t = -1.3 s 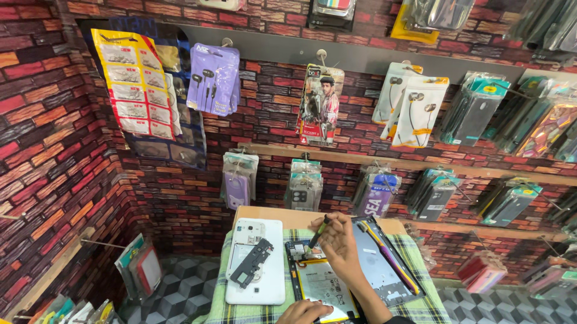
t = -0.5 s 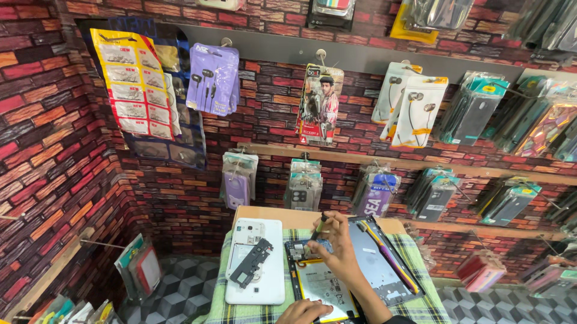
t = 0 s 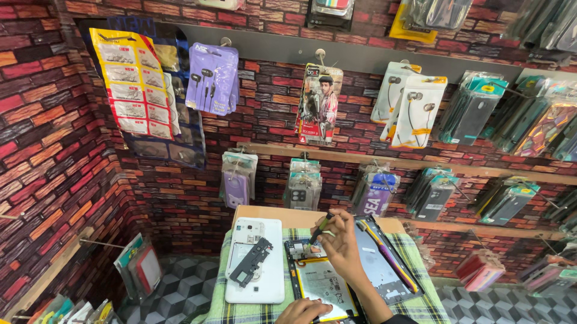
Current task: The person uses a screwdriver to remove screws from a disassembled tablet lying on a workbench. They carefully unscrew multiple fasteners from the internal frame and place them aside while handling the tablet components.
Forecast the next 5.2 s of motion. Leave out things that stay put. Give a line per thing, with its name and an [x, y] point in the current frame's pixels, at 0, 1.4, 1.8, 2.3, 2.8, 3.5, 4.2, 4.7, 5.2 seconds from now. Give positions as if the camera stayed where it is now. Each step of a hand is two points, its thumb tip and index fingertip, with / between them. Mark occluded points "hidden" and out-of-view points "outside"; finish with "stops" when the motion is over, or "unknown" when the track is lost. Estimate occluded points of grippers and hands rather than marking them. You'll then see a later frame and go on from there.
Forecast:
green and black screwdriver: [320, 229] [378, 218] [347, 214] [303, 221] [305, 224] [301, 227] [306, 229] stops
right hand: [318, 239]/[330, 212] [369, 218]/[375, 223] [336, 221]/[341, 212] [295, 236]/[310, 204] [299, 239]/[313, 210] [298, 244]/[305, 216] [300, 245]/[313, 221] stops

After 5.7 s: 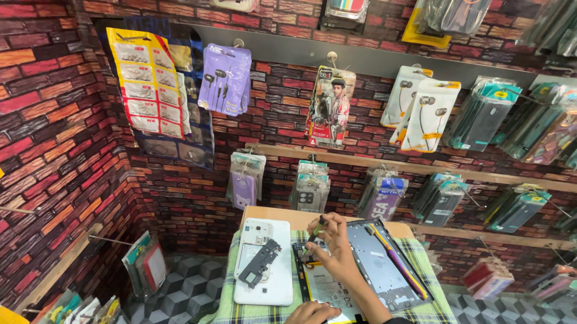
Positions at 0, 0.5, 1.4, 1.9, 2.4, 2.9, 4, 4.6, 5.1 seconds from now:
green and black screwdriver: [316, 229] [323, 228] [374, 216] [359, 217] [322, 226] [321, 226] [306, 224] [306, 226] [310, 226]
right hand: [309, 246]/[323, 219] [320, 238]/[336, 211] [364, 221]/[365, 220] [347, 220]/[346, 217] [315, 240]/[335, 207] [313, 239]/[334, 211] [296, 239]/[310, 206] [300, 241]/[307, 212] [305, 235]/[315, 211]

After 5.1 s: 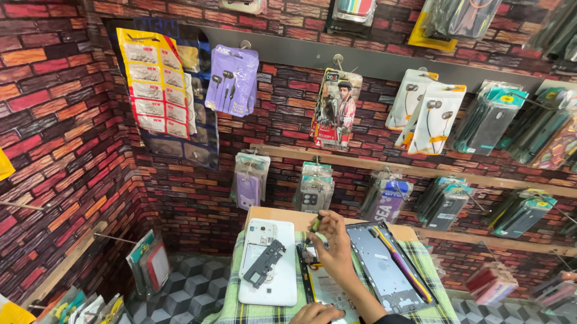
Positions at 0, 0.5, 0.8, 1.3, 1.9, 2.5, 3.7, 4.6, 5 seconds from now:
green and black screwdriver: [315, 226] [314, 228] [315, 227] [315, 229] [316, 227] [318, 226] [317, 227] [323, 225] [381, 214]
right hand: [310, 236]/[320, 211] [307, 237]/[319, 216] [310, 235]/[321, 213] [315, 237]/[323, 216] [310, 240]/[324, 214] [314, 237]/[326, 213] [314, 238]/[325, 214] [319, 234]/[335, 209] [371, 220]/[383, 207]

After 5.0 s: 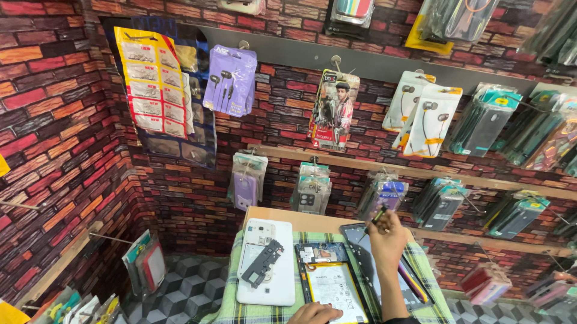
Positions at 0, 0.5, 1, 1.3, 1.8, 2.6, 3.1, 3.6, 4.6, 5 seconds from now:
green and black screwdriver: [379, 215] [379, 215] [355, 214] [331, 221] [327, 223] [326, 226] [331, 223] [332, 224] [331, 224] [335, 223]
left hand: [336, 323]/[338, 316] [336, 323]/[337, 315] [336, 322]/[336, 316] [335, 322]/[337, 315] [336, 322]/[337, 314] [336, 323]/[337, 315] [336, 320]/[336, 315] [342, 309]/[327, 291] [324, 278]/[305, 260] [324, 278]/[305, 258]
right hand: [369, 221]/[381, 208] [368, 227]/[371, 224] [343, 224]/[342, 216] [323, 234]/[346, 203] [322, 235]/[338, 204] [326, 231]/[335, 214] [326, 231]/[340, 213] [326, 230]/[341, 213] [328, 231]/[341, 212] [333, 226]/[348, 210]

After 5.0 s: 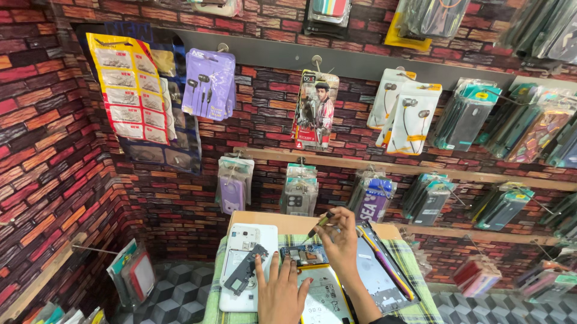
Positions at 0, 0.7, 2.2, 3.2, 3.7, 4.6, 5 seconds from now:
green and black screwdriver: [319, 225] [367, 222] [317, 233] [328, 289] [326, 293] [332, 285] [337, 274]
left hand: [309, 280]/[291, 261] [310, 280]/[292, 259] [272, 277]/[269, 269] [293, 289]/[284, 278] stops
right hand: [317, 228]/[331, 211] [359, 223]/[358, 222] [304, 245]/[309, 237] [305, 280]/[317, 274] [305, 278]/[314, 275] [309, 266]/[319, 266] [324, 247]/[326, 245]

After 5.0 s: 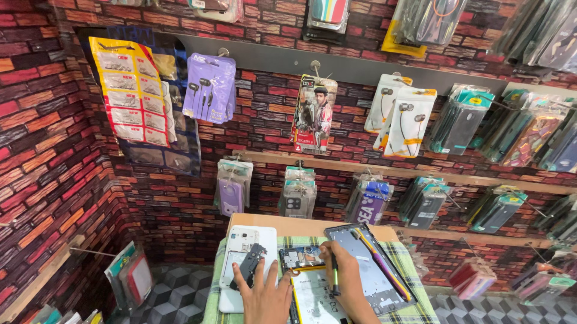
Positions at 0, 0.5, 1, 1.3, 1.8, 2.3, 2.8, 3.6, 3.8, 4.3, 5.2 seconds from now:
green and black screwdriver: [334, 274] [323, 282] [335, 265] [323, 274] [316, 274] [314, 275] [313, 274] [296, 277] [291, 282] [298, 288] [325, 256]
left hand: [291, 290]/[285, 277] [291, 290]/[286, 275] [291, 292]/[287, 282] [296, 295]/[290, 283] [302, 302]/[291, 287] outside/[303, 299] outside/[304, 300] [301, 310]/[301, 306] stops
right hand: [322, 248]/[324, 247] [311, 269]/[318, 265] [331, 256]/[333, 252] [314, 263]/[324, 258] [311, 264]/[317, 257] [309, 265]/[316, 257] [308, 262]/[315, 255] [287, 274]/[292, 262] [286, 272]/[290, 263] [288, 275]/[291, 265] [317, 236]/[327, 243]

